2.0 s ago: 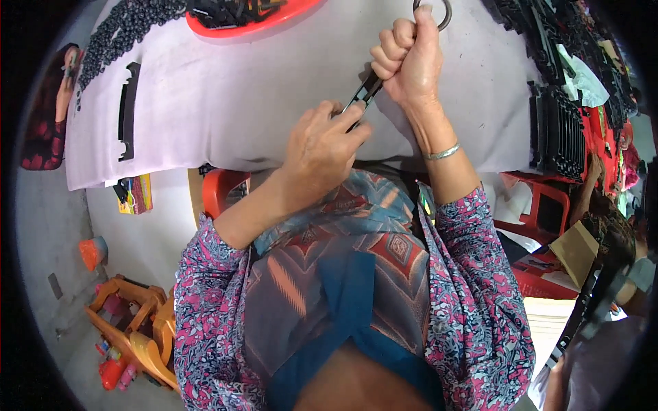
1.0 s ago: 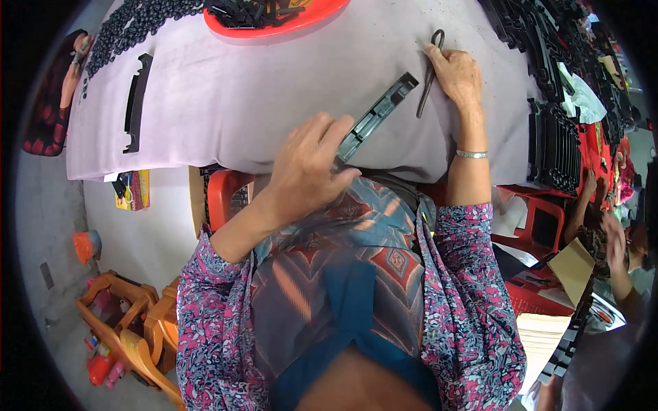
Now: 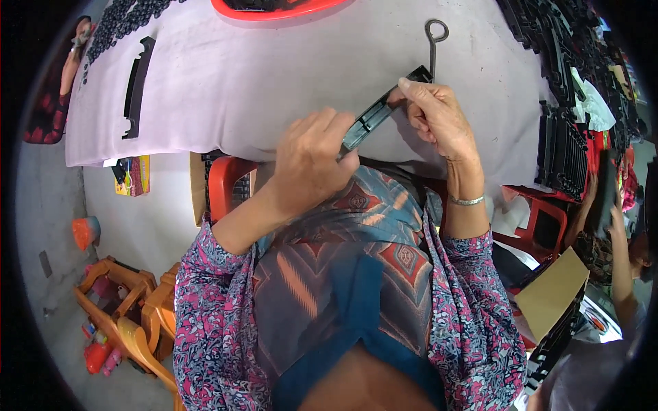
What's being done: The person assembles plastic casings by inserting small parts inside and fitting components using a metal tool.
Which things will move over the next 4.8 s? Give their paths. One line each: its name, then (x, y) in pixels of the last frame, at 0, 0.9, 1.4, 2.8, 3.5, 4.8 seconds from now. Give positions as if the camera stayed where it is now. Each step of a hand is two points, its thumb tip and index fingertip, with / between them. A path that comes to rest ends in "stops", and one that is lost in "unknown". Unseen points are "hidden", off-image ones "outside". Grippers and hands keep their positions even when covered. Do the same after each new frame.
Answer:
long black plastic casing: (377, 113) (357, 111) (342, 120) (136, 87) stops
left hand: (347, 145)/(348, 126) (357, 143)/(343, 112) (348, 135)/(338, 117) (148, 105)/(128, 107) (293, 67)/(290, 48) (306, 65)/(303, 50)
right hand: (401, 77)/(390, 102) (335, 146)/(363, 126) (337, 141)/(360, 122) (367, 99)/(371, 99) outside (440, 44)/(457, 45)

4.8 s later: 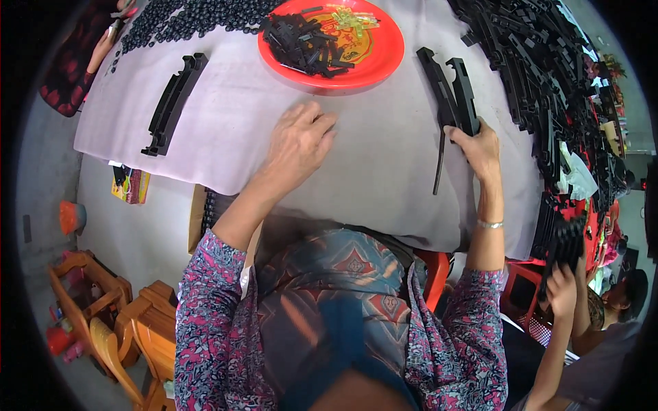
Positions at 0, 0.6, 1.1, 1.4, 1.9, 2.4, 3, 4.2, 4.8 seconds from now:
long black plastic casing: (440, 90) (409, 91) (367, 146) (367, 151) (371, 161) (372, 163) (373, 164) (364, 156) (361, 162)
long black plastic casing: (464, 97) (423, 93) (424, 99) stops
left hand: (331, 134)/(332, 120) (333, 133)/(329, 107) (341, 156)/(344, 122) (339, 158)/(341, 134) (345, 169)/(342, 145) (345, 171)/(346, 147) (354, 175)/(351, 150) (358, 226)/(373, 181) (343, 139)/(370, 123)
right hand: (448, 129)/(461, 129) (419, 128)/(427, 118) (393, 172)/(401, 148) (399, 170)/(407, 148) (413, 153)/(416, 145) (381, 33)/(387, 39) (370, 43)/(378, 43) (370, 134)/(369, 130) (398, 114)/(389, 104)

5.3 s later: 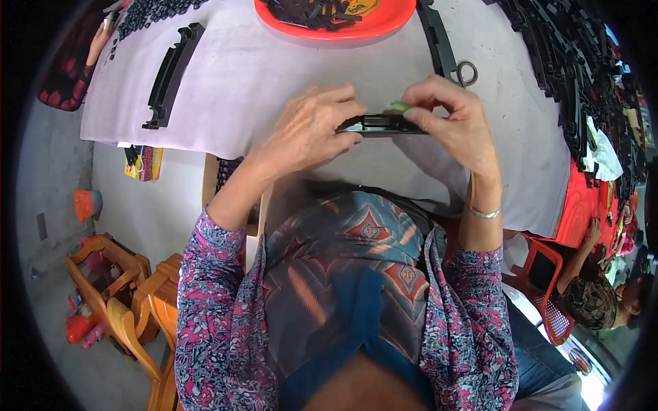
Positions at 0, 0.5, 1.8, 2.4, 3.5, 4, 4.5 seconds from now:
metal rod tool with loop handle: (464, 84) (464, 84) (464, 84) (464, 84) (464, 84) (471, 115) (499, 109)
small translucent green insert: (399, 107) (378, 123) (384, 120) (378, 119) (379, 122) (383, 129) (383, 129)
left hand: (351, 134)/(355, 115) (364, 140)/(365, 113) (370, 125)/(374, 113) (370, 122)/(373, 110) (353, 143)/(365, 114) (357, 147)/(369, 118) (362, 147)/(369, 118)
right hand: (411, 109)/(408, 98) (396, 128)/(389, 116) (407, 114)/(406, 106) (394, 137)/(389, 124) (473, 100)/(482, 94) (472, 109)/(477, 103) (506, 111)/(498, 93)

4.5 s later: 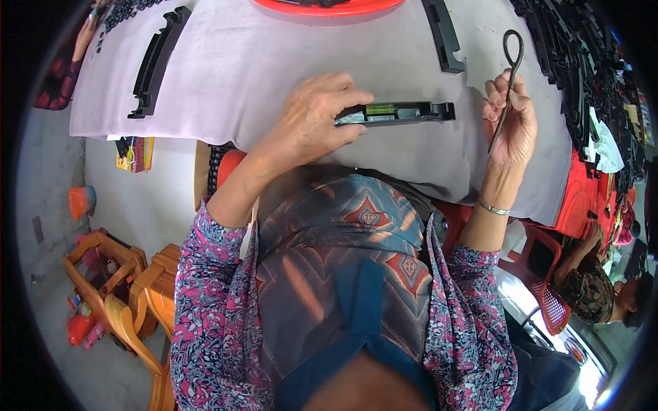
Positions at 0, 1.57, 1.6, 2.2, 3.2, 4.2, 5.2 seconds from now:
metal rod tool with loop handle: (509, 90) (462, 82) (461, 83) (483, 91) (491, 98) stops
long black plastic casing: (391, 113) (389, 111) (390, 111) (390, 112) (394, 118) (395, 117) (378, 118)
small flat black plastic strip: hidden hidden hidden hidden hidden outside (388, 78)
left hand: (358, 128)/(366, 97) (361, 127)/(369, 99) (361, 126)/(368, 98) (362, 127)/(365, 101) (368, 132)/(372, 106) (366, 130)/(369, 108) (368, 86)/(365, 89)
right hand: (511, 94)/(503, 75) (504, 48)/(458, 86) (506, 49)/(458, 87) (537, 64)/(484, 95) (499, 54)/(506, 56) outside (392, 91)/(400, 69)

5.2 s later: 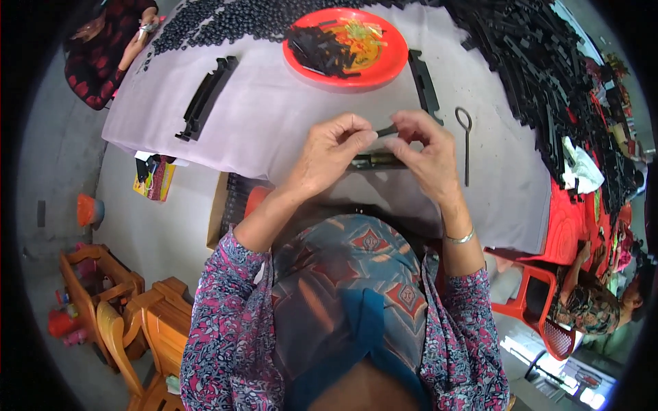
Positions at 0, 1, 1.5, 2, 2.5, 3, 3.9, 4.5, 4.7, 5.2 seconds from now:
small flat black plastic strip: (386, 132) (392, 156) (386, 158) (384, 159) (384, 158) (387, 157) (389, 149) (388, 155) (387, 158) (385, 161)
left hand: (371, 137)/(369, 140) (369, 170)/(371, 146) (369, 171)/(370, 151) (367, 176)/(368, 156) (369, 177)/(369, 156) (376, 162)/(370, 154) (370, 143)/(370, 145) (372, 153)/(373, 154) (364, 148)/(364, 150) (368, 175)/(372, 150)
right hand: (388, 142)/(394, 125) (404, 152)/(405, 161) (397, 153)/(402, 164) (396, 151)/(401, 162) (396, 151)/(399, 163) (397, 149)/(395, 157) (404, 145)/(402, 152) (403, 147)/(400, 155) (402, 153)/(402, 162) (397, 153)/(399, 164)

